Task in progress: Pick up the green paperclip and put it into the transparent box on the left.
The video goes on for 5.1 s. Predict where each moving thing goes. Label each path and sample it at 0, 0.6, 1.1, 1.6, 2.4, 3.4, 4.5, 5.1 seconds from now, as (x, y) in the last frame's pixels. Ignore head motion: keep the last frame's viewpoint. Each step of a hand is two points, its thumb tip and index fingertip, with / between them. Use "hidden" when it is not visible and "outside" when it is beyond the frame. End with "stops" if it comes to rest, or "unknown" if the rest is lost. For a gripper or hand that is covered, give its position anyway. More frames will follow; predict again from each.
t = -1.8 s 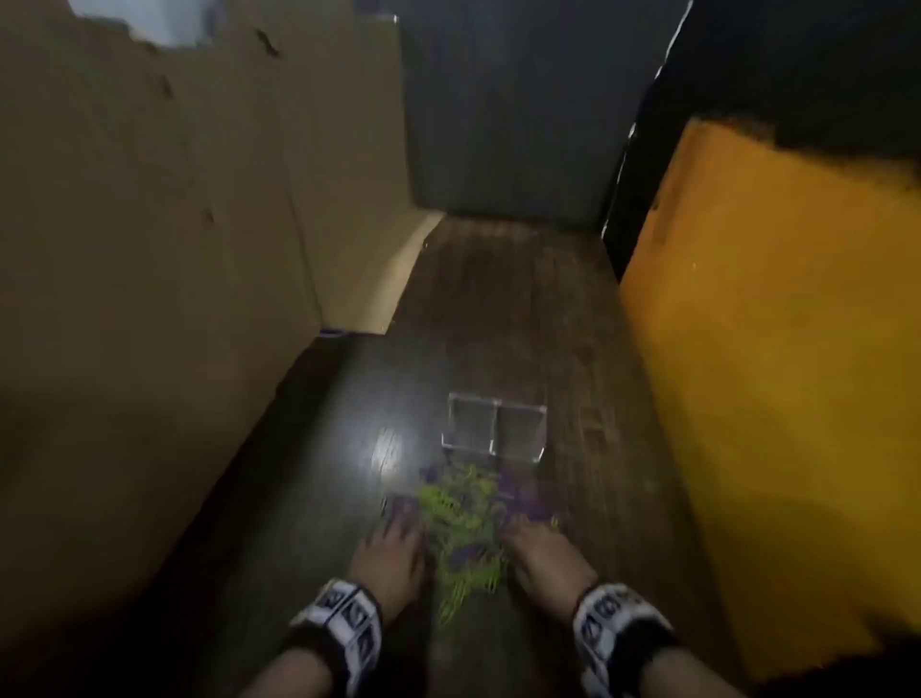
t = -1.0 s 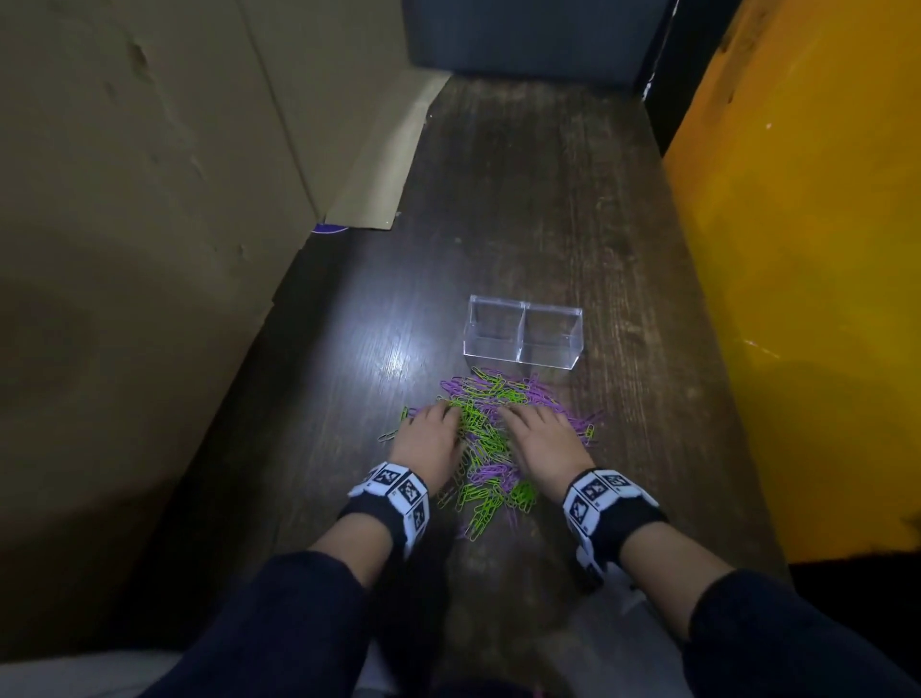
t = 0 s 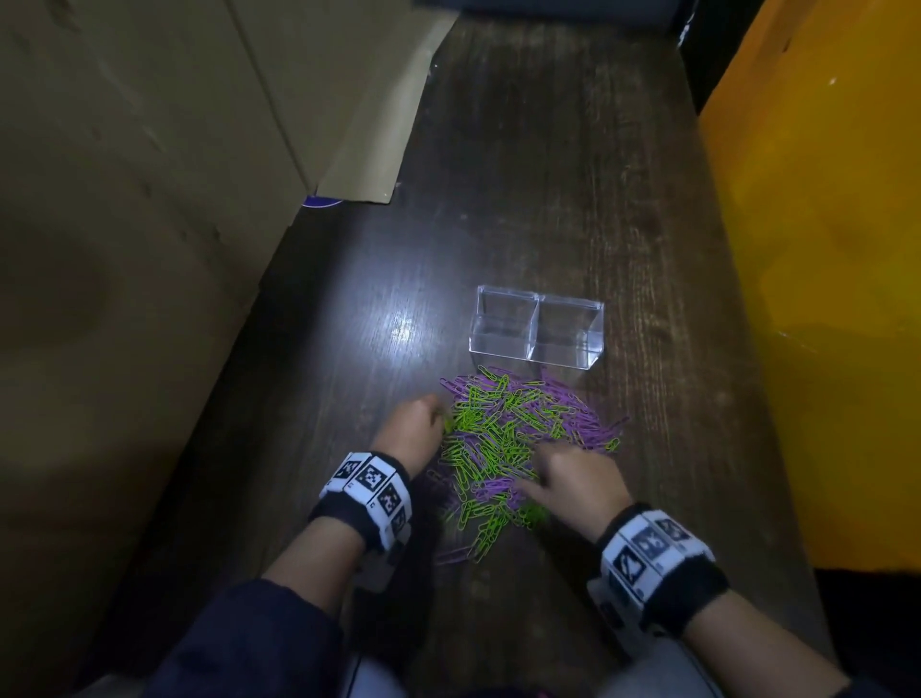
bunch of green paperclips: hidden hidden hidden (555, 416) (577, 477) hidden (549, 433) (543, 428)
left hand: (432, 414)/(447, 414) (464, 442)/(451, 413) (446, 429)/(441, 418) (444, 407)/(453, 424) (467, 440)/(449, 465) (501, 455)/(494, 420) (469, 440)/(468, 446) (452, 425)/(468, 440)
right hand: (511, 478)/(536, 463) (538, 542)/(526, 475) (522, 445)/(510, 421) (547, 418)/(535, 421) (550, 436)/(563, 456) (522, 471)/(536, 416) (546, 434)/(554, 443) (547, 433)/(548, 436)

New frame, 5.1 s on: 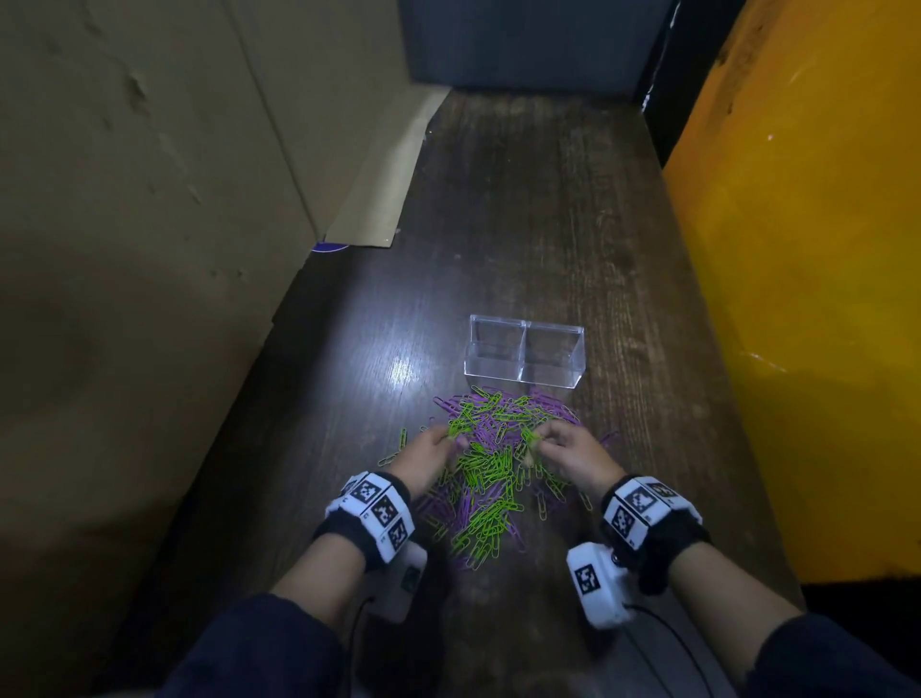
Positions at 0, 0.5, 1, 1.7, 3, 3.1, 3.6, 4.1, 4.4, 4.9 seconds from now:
bunch of green paperclips: (534, 442) (530, 448) (492, 346) (494, 354) stops
bunch of green paperclips: hidden hidden hidden hidden (537, 402) (542, 401) (563, 409) (546, 413) (536, 415) hidden
left hand: (450, 440)/(464, 451) (446, 436)/(448, 452) (459, 353)/(441, 384) (517, 314)/(523, 327) (448, 410)/(447, 403) (450, 409)/(449, 405) (448, 398)/(451, 397) (443, 417)/(448, 421) (436, 415)/(442, 421) (429, 413)/(435, 409)
right hand: (537, 444)/(537, 445) (529, 452)/(537, 466) (497, 336)/(506, 341) (557, 401)/(545, 402) (541, 410)/(535, 403) (544, 408)/(533, 403) (569, 407)/(555, 406) (531, 430)/(542, 441) (532, 419)/(531, 423) (493, 443)/(499, 447)

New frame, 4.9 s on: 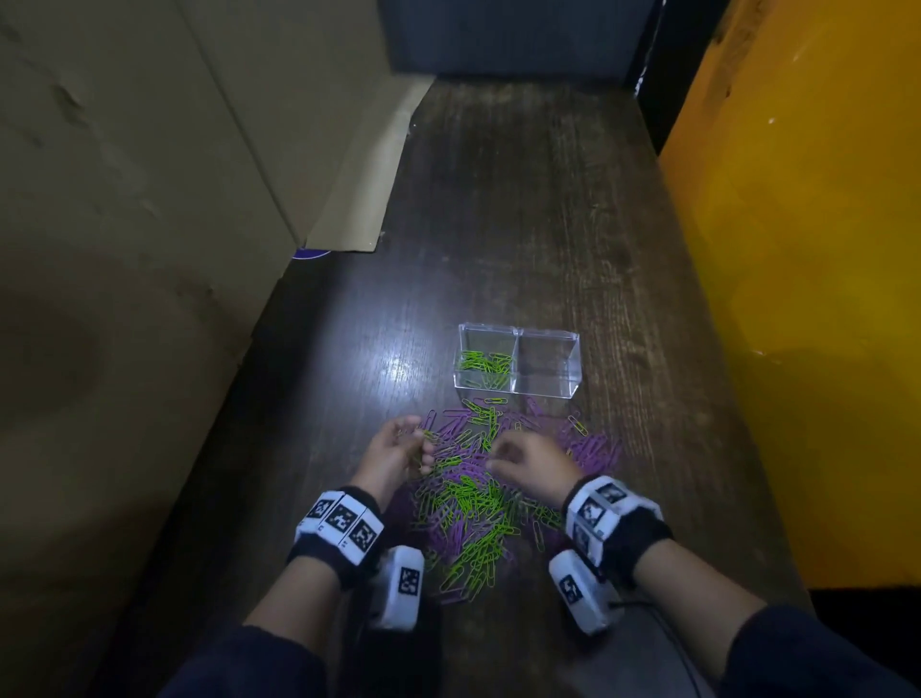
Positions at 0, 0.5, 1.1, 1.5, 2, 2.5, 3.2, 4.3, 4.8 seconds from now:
bunch of green paperclips: hidden hidden hidden hidden hidden hidden hidden (509, 446) (537, 514)
bunch of green paperclips: (426, 439) hidden hidden hidden hidden hidden hidden (429, 449) (440, 475)
left hand: (418, 433)/(424, 429) (481, 487)/(480, 468) (470, 476)/(467, 451) (466, 471)/(461, 453) (451, 445)/(446, 443) (420, 434)/(432, 449) (458, 462)/(456, 454) (423, 444)/(426, 459) (428, 452)/(428, 491)
right hand: (486, 464)/(493, 468) (507, 476)/(507, 464) (500, 487)/(493, 444) (480, 491)/(489, 445) (489, 453)/(502, 465) (515, 446)/(539, 468) (475, 466)/(477, 445) (511, 449)/(495, 435) (504, 491)/(519, 507)

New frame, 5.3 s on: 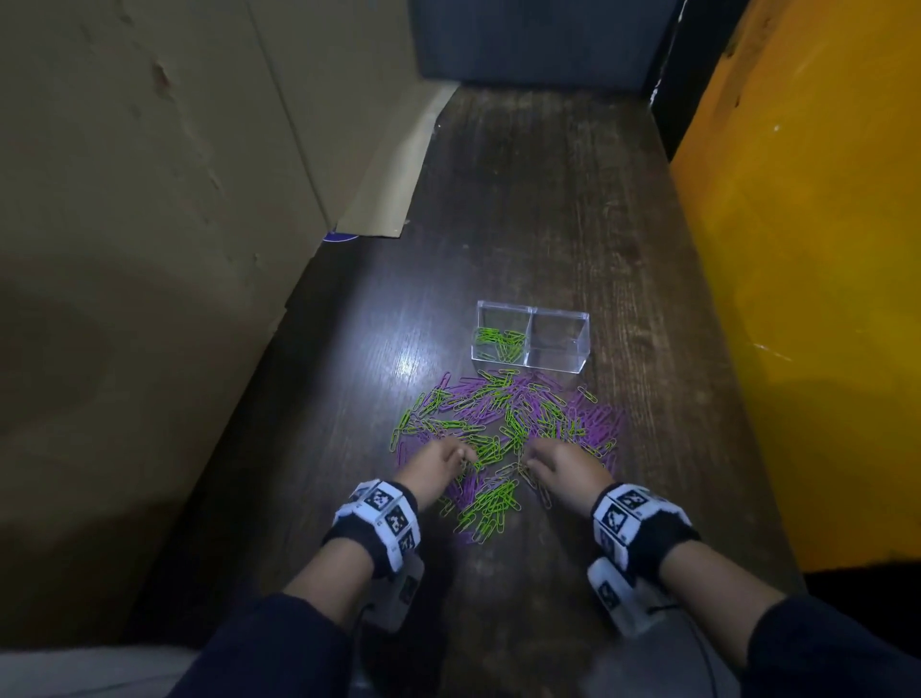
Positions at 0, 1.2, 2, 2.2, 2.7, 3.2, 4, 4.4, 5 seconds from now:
left hand: (457, 450)/(473, 464) (473, 499)/(461, 477) (456, 483)/(440, 462) (470, 485)/(453, 456) (454, 455)/(449, 458) (482, 473)/(457, 455) (453, 447)/(461, 434) (480, 477)/(463, 460) (483, 447)/(493, 416)
right hand: (528, 461)/(526, 462) (503, 515)/(501, 465) (492, 469)/(494, 444) (510, 507)/(506, 452) (492, 489)/(489, 437) (483, 441)/(486, 431) (535, 439)/(532, 448) (566, 427)/(571, 450) (527, 432)/(518, 417)

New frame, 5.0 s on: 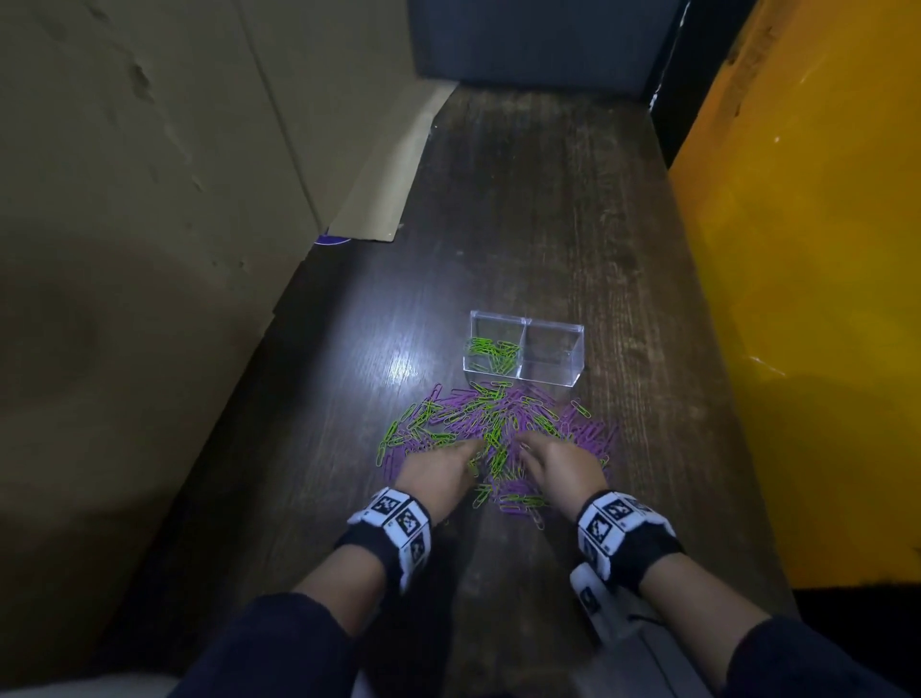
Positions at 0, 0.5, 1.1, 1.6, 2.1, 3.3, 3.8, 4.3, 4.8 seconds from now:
left hand: (473, 463)/(484, 432) (481, 434)/(469, 430) (469, 460)/(464, 427) (465, 467)/(457, 433) (457, 414)/(451, 418) (443, 407)/(452, 431) (480, 417)/(474, 411) (495, 442)/(491, 452) (497, 441)/(493, 441)
right hand: (519, 449)/(509, 432) (515, 427)/(523, 419) (502, 449)/(505, 416) (505, 471)/(503, 429) (502, 423)/(504, 427) (529, 428)/(507, 412) (515, 438)/(492, 424) (494, 438)/(509, 449) (494, 437)/(509, 447)

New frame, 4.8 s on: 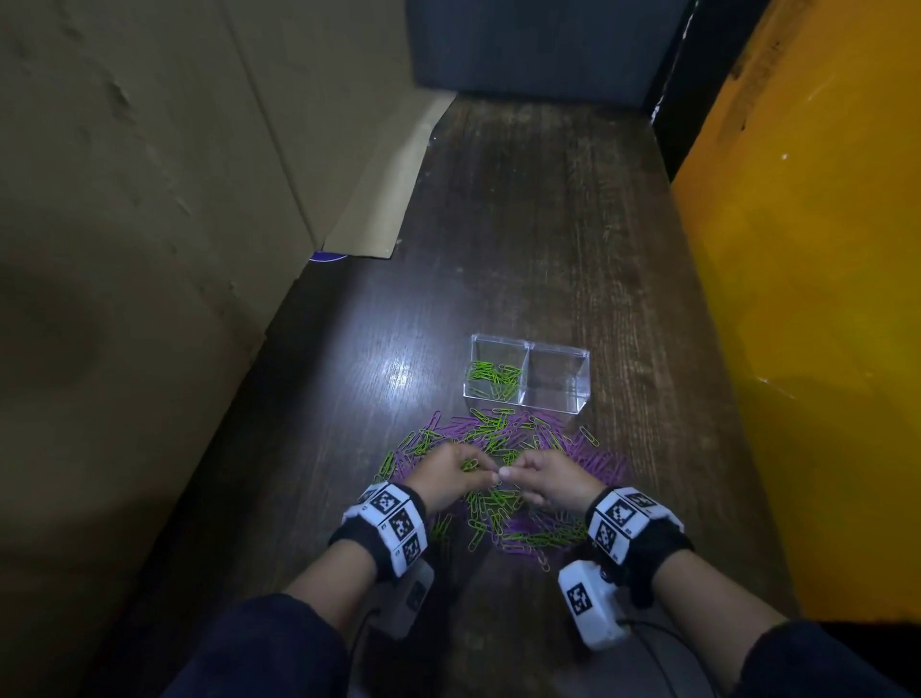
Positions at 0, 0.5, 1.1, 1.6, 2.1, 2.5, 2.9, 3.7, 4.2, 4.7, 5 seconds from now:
bunch of green paperclips: hidden hidden hidden (554, 464) hidden hidden hidden hidden hidden (506, 382) (497, 385)
left hand: (499, 476)/(495, 477) (444, 454)/(436, 429) (447, 479)/(440, 475) (447, 435)/(447, 461) (474, 435)/(450, 464) (469, 438)/(466, 465) (481, 474)/(481, 456) (478, 391)/(469, 393) (489, 343)/(482, 352) (489, 366)/(485, 374) (429, 393)/(434, 385)
right hand: (496, 472)/(512, 483) (494, 498)/(512, 473) (512, 478)/(520, 475) (537, 447)/(525, 446) (521, 440)/(541, 465) (518, 454)/(537, 481) (501, 493)/(520, 472) (545, 391)/(545, 403) (502, 347)/(503, 356) (499, 357)/(495, 362) (588, 420)/(579, 428)

